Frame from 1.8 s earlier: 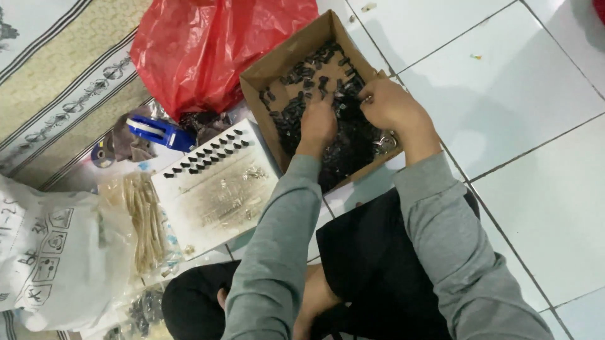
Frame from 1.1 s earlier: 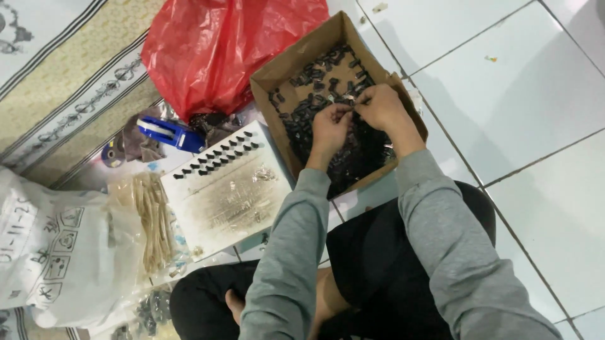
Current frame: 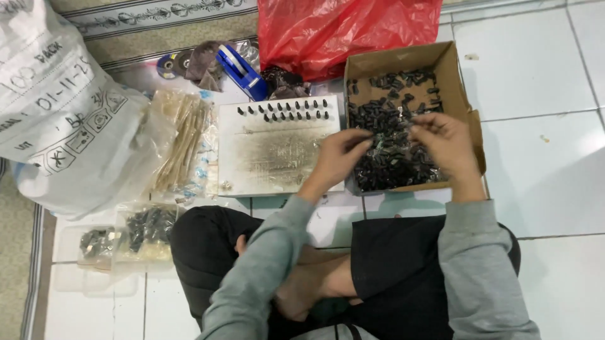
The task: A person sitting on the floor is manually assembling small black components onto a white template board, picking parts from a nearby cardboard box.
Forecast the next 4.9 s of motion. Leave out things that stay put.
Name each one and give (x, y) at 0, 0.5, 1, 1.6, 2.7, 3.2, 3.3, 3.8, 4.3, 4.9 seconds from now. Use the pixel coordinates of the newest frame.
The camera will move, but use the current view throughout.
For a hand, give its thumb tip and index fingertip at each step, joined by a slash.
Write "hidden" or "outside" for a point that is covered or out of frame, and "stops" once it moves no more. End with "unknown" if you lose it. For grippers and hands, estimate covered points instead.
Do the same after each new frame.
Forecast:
small black plastic component: (371, 138) (315, 160) (317, 166) (314, 160) (271, 116) (277, 119) stops
left hand: (369, 144)/(371, 135) (308, 165)/(309, 158) (310, 170)/(313, 163) (309, 159)/(313, 156) (262, 140)/(258, 124) (262, 137)/(258, 124) (257, 133)/(258, 133) (387, 174)/(389, 165) (414, 145)/(413, 142) (426, 140)/(424, 134)
right hand: (413, 130)/(415, 119) (319, 162)/(319, 153) (321, 171)/(320, 163) (311, 168)/(312, 158) (273, 119)/(267, 113) (269, 116)/(265, 107) (277, 110)/(275, 101) (439, 162)/(445, 150) (441, 153)/(436, 143) (436, 144)/(431, 138)

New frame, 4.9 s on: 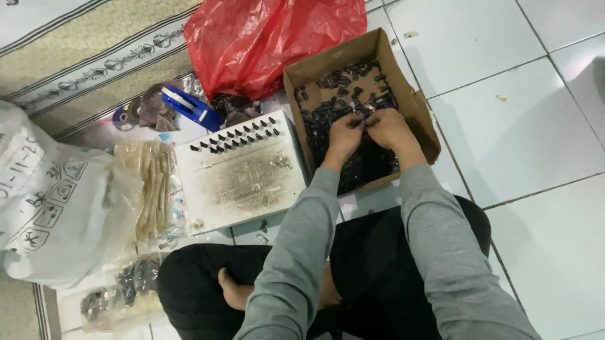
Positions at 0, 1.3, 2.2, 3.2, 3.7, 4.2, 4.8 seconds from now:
small black plastic component: (356, 122) (318, 142) (284, 181) (279, 210) (275, 205) (239, 192) (200, 144)
left hand: (362, 127)/(360, 120) (319, 146)/(321, 137) (280, 188)/(283, 177) (276, 217)/(282, 207) (269, 210)/(270, 200) (235, 203)/(232, 189) (198, 151)/(194, 145)
right hand: (372, 128)/(368, 123) (345, 123)/(348, 115) (295, 181)/(290, 176) (289, 210)/(287, 211) (280, 202)/(284, 195) (250, 188)/(254, 180) (214, 149)/(214, 140)

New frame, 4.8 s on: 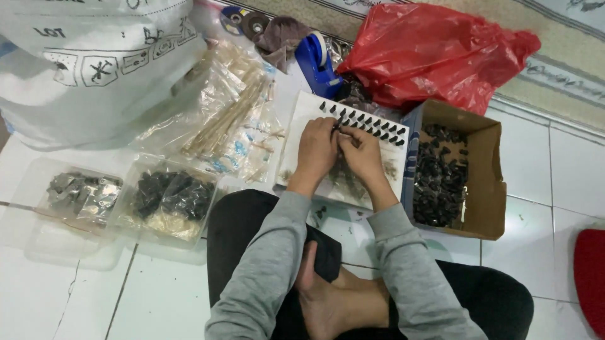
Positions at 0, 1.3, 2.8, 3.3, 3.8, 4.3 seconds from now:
left hand: (336, 132)/(336, 125) (334, 138)/(331, 125) (469, 188)/(465, 182) (458, 193)/(452, 191) (444, 194)/(439, 198) (462, 198)/(460, 193)
right hand: (341, 139)/(340, 129) (342, 159)/(341, 139) (459, 205)/(453, 199) (470, 199)/(465, 196) (436, 201)/(436, 199) (462, 196)/(463, 191)

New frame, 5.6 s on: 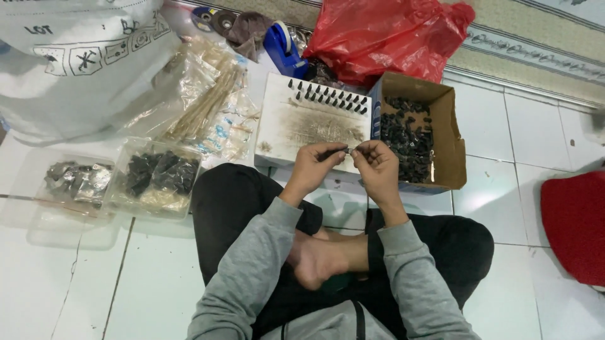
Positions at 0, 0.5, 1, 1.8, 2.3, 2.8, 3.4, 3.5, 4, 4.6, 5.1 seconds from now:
small black plastic component: (345, 150) (346, 155) (346, 157) (308, 114) (294, 92) (294, 92) (294, 92) (295, 92) (287, 101) stops
left hand: (342, 154)/(343, 146) (343, 157)/(347, 150) (342, 159)/(347, 152) (309, 119)/(310, 112) (295, 96)/(295, 90) (296, 96)/(295, 90) (296, 98)/(293, 91) (297, 98)/(293, 91) (318, 145)/(317, 134) (414, 164)/(415, 158) (385, 147)/(386, 143)
right hand: (354, 154)/(356, 150) (351, 160)/(352, 154) (348, 160)/(352, 153) (320, 139)/(318, 134) (302, 123)/(306, 109) (303, 122)/(305, 107) (303, 119)/(304, 103) (305, 119)/(305, 101) (324, 150)/(319, 132) (411, 170)/(411, 168) (412, 169)/(407, 163)

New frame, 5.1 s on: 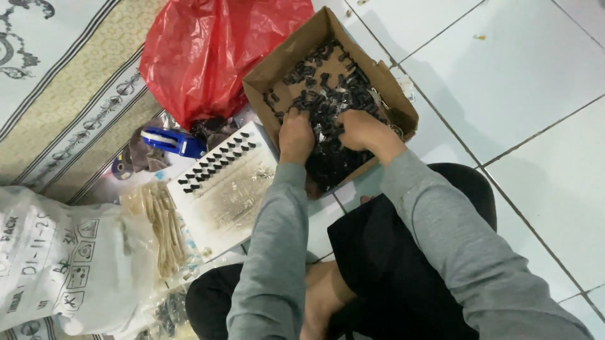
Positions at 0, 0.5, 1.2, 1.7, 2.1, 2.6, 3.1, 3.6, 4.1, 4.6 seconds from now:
small black plastic component: hidden hidden (326, 126) (322, 134) (328, 133) (320, 138) (251, 206) (237, 206) (247, 202) (253, 201)
left hand: (306, 126)/(306, 119) (311, 130)/(307, 124) (330, 131)/(326, 122) (323, 138)/(326, 130) (327, 141)/(329, 137) (315, 144)/(318, 139) (251, 211)/(250, 199) (238, 211)/(236, 200) (242, 210)/(239, 200) (248, 211)/(246, 202)
right hand: (341, 135)/(340, 121) (335, 134)/(339, 122) (335, 123)/(339, 122) (327, 129)/(334, 123) (340, 129)/(338, 124) (342, 124)/(339, 119) (288, 168)/(287, 155) (257, 195)/(258, 183) (255, 200)/(253, 188) (262, 200)/(259, 188)

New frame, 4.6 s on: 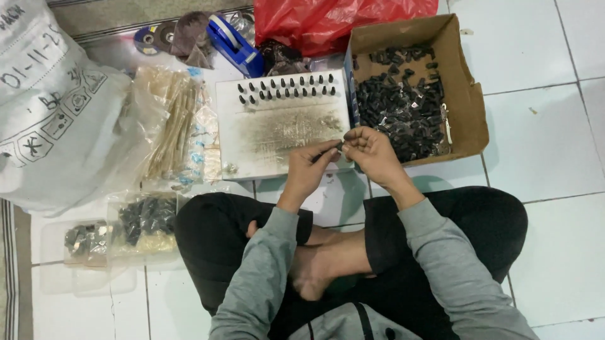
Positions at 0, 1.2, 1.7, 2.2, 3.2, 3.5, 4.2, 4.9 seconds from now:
small black plastic component: (339, 145) (337, 138) (335, 136) (330, 121) (321, 110) (327, 107) stops
left hand: (335, 151)/(337, 142) (337, 146)/(341, 137) (339, 141)/(341, 133) (334, 123)/(333, 114) (330, 112)/(326, 104) (326, 118)/(321, 105) (416, 143)/(412, 134) (433, 127)/(434, 124)
right hand: (345, 150)/(345, 138) (343, 144)/(342, 133) (344, 141)/(340, 137) (347, 126)/(349, 117) (329, 129)/(333, 111) (331, 127)/(337, 107) (453, 135)/(454, 127) (451, 129)/(443, 122)

